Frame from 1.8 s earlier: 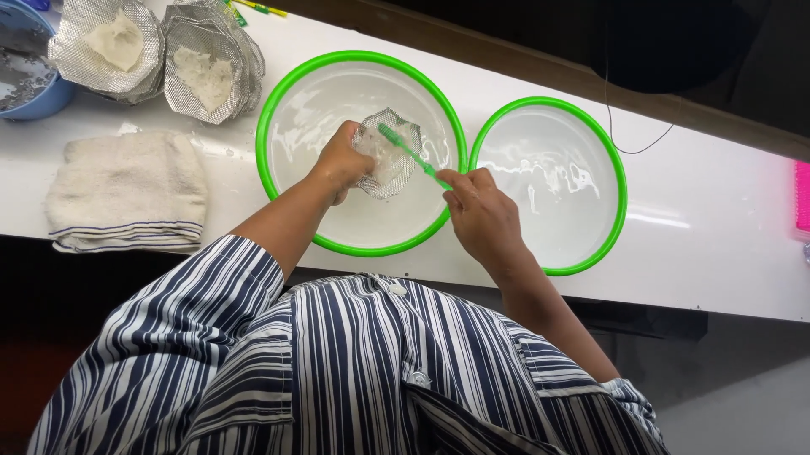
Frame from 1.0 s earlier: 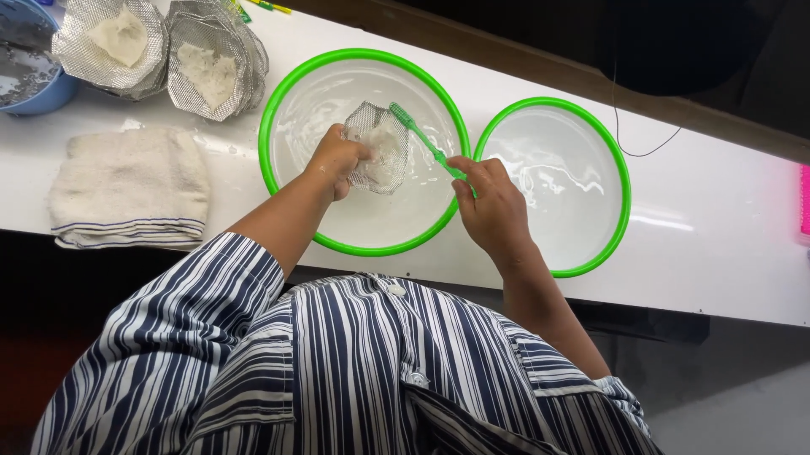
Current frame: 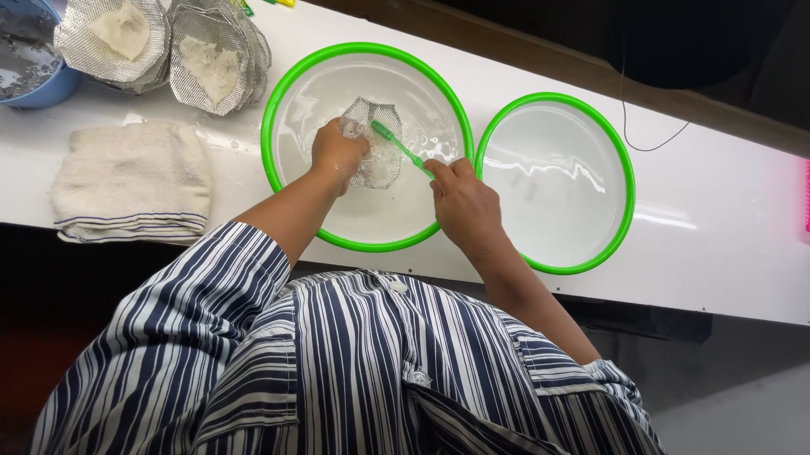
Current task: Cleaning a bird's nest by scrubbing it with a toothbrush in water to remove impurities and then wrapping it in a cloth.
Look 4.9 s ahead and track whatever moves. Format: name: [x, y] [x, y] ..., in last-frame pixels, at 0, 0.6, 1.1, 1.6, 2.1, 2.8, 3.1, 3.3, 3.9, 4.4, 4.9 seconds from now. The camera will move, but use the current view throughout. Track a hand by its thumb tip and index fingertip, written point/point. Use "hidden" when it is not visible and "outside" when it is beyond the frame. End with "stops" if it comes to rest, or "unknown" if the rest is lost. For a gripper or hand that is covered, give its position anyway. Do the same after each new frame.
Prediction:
green toothbrush: [415, 158] [417, 160] [416, 171] [421, 158] [428, 148] [430, 160] [433, 156] [427, 157] [434, 145] [432, 161] [419, 174]
wet white bird's nest: [373, 149] [373, 149] [373, 148] [373, 146] [374, 149] [375, 147] [375, 150] [375, 150] [379, 146] [376, 136] [376, 129]
left hand: [370, 145]/[351, 127] [370, 146]/[351, 128] [371, 148]/[350, 129] [369, 148]/[349, 126] [369, 148]/[347, 128] [368, 150]/[349, 130] [372, 154]/[354, 132] [368, 151]/[350, 130] [371, 151]/[350, 128] [371, 155]/[354, 114] [371, 147]/[359, 111]
right hand: [437, 184]/[430, 166] [443, 185]/[433, 169] [440, 193]/[431, 178] [445, 183]/[437, 168] [452, 178]/[445, 159] [456, 184]/[447, 168] [459, 179]/[451, 162] [454, 180]/[445, 163] [459, 173]/[451, 154] [460, 198]/[450, 174] [446, 202]/[437, 186]

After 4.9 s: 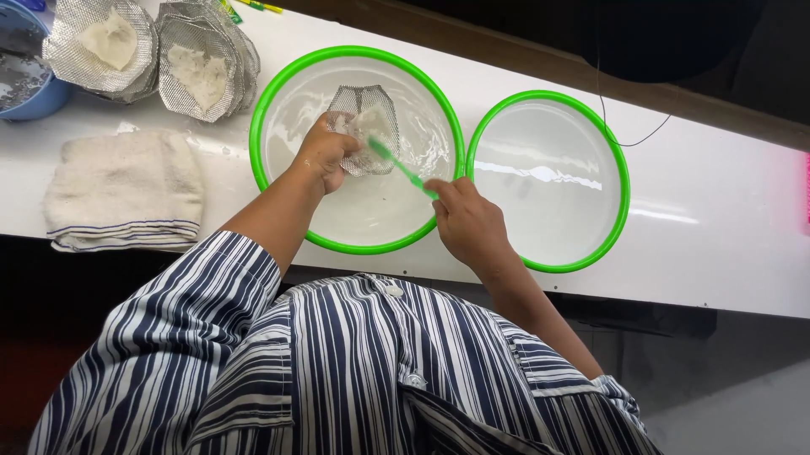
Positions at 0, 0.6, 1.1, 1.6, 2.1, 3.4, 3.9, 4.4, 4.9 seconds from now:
green toothbrush: [411, 176] [418, 160] [406, 187] [404, 191] [422, 159] [417, 160] [399, 167] [404, 182] [409, 173]
left hand: [364, 150]/[350, 114] [354, 159]/[345, 120] [356, 162]/[348, 123] [354, 163]/[346, 125] [357, 160]/[347, 123] [348, 143]/[343, 115] stops
right hand: [438, 202]/[430, 187] [444, 201]/[436, 176] [433, 214]/[424, 197] [430, 216]/[422, 200] [451, 196]/[442, 175] [443, 200]/[435, 178] [421, 202]/[415, 180] [428, 209]/[421, 193] [435, 210]/[427, 188]

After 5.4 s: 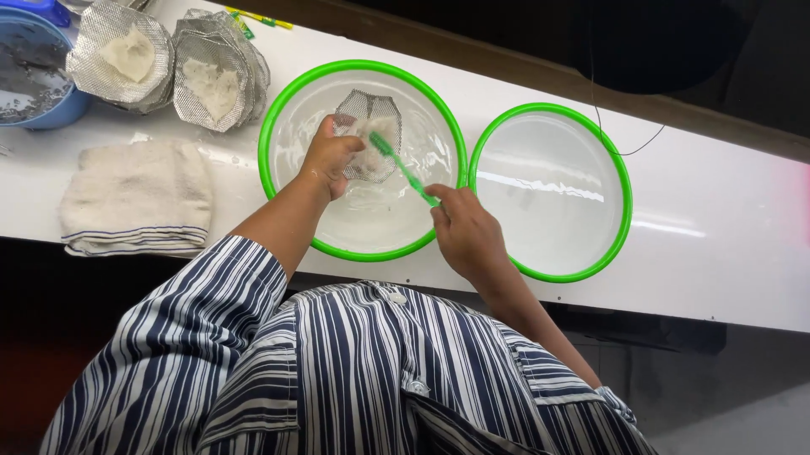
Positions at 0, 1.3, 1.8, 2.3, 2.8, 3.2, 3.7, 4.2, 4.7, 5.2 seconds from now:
green toothbrush: [410, 177] [412, 184] [410, 186] [416, 189] [418, 170] [415, 177] [414, 174] [421, 161] [424, 151] [402, 177]
wet white bird's nest: [371, 140] [366, 141] [366, 148] [366, 149] [368, 152] [367, 155] [367, 154] [369, 154] [377, 150] [381, 155]
left hand: [355, 154]/[341, 122] [365, 153]/[346, 123] [361, 161]/[343, 133] [364, 159]/[344, 132] [367, 165]/[347, 136] [364, 166]/[347, 137] [362, 163]/[346, 135] [363, 167]/[345, 136] [359, 158]/[355, 124] [364, 167]/[363, 127]
right hand: [437, 211]/[430, 191] [451, 201]/[440, 183] [435, 213]/[430, 194] [442, 215]/[437, 197] [443, 200]/[438, 180] [439, 202]/[434, 185] [439, 197]/[433, 181] [447, 191]/[442, 172] [448, 187]/[443, 165] [424, 203]/[417, 188]

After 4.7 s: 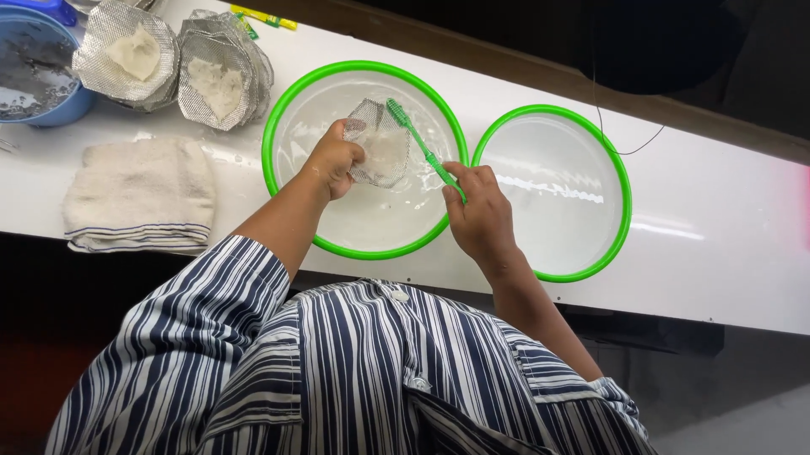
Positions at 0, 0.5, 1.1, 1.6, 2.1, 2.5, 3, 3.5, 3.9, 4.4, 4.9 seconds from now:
green toothbrush: [427, 152] [404, 177] [424, 150] [416, 177] [418, 168] [416, 178] [429, 159] [438, 138] [407, 172] [402, 169] [403, 183]
wire mesh strainer: [377, 143] [380, 148] [374, 142] [368, 137] [367, 140] [368, 138] [367, 136] [360, 140] [356, 140] [353, 136] [355, 134]
wet white bird's nest: [380, 150] [384, 156] [378, 149] [370, 144] [369, 146] [369, 145] [370, 143] [364, 150] [358, 147] [356, 142] [359, 140]
left hand: [362, 158]/[358, 124] [367, 167]/[366, 128] [364, 164]/[357, 129] [360, 160]/[348, 122] [357, 163]/[346, 125] [357, 159]/[347, 121] [359, 155]/[344, 119] [351, 140]/[335, 112] [345, 159]/[327, 121] [341, 154]/[323, 116] [345, 152]/[325, 112]
right hand: [450, 187]/[446, 165] [426, 204]/[418, 189] [444, 187]/[437, 165] [439, 205]/[432, 188] [442, 202]/[434, 183] [442, 209]/[433, 190] [448, 193]/[442, 173] [453, 182]/[452, 157] [430, 202]/[423, 184] [426, 203]/[417, 182] [426, 211]/[419, 194]

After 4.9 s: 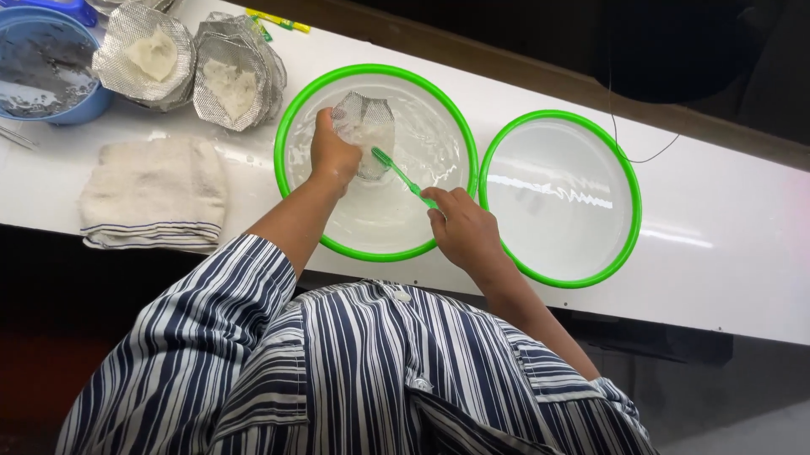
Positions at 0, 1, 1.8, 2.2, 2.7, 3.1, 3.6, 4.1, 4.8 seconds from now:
green toothbrush: [411, 185] [467, 155] [499, 173] [631, 214] [594, 228] [585, 227] [583, 208] [572, 212] [609, 214]
wire mesh strainer: [364, 135] [371, 143] [377, 123] [532, 167] [540, 177] [538, 174] [539, 178] [540, 181] [536, 175]
wet white bird's nest: [368, 142] [375, 152] [381, 132] [532, 175] [539, 186] [538, 181] [535, 183] [537, 185] [536, 178]
left hand: [354, 153]/[336, 114] [356, 164]/[344, 120] [376, 149]/[347, 100] [521, 191]/[509, 140] [530, 197]/[519, 161] stops
right hand: [434, 213]/[427, 196] [479, 200]/[483, 177] [507, 220]/[509, 199] [626, 262]/[631, 237] [604, 261]/[598, 240] [598, 258]/[590, 239] [591, 240]/[586, 221] [584, 239]/[574, 222] [614, 249]/[612, 227]

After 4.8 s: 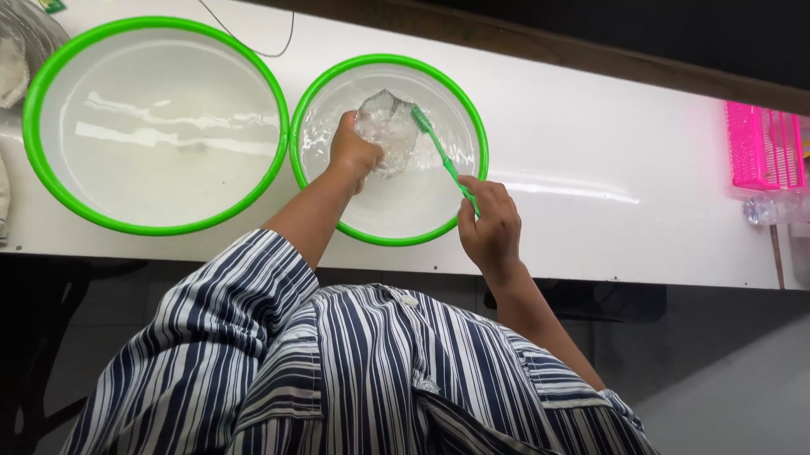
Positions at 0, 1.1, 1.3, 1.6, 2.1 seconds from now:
green toothbrush: [447, 162] [497, 211] stops
wire mesh strainer: [386, 131] [401, 169] [402, 170] [407, 157] [395, 146]
wet white bird's nest: [387, 135] [399, 176] [396, 179] [390, 178] [415, 157]
left hand: [379, 158]/[363, 119] [361, 112]/[378, 136] [374, 121]/[385, 142] [364, 109]/[389, 129] [403, 160]/[385, 114]
right hand: [470, 202]/[458, 177] [374, 240]/[392, 150] [377, 228]/[369, 158] [397, 190]/[374, 165] [464, 125]/[411, 127]

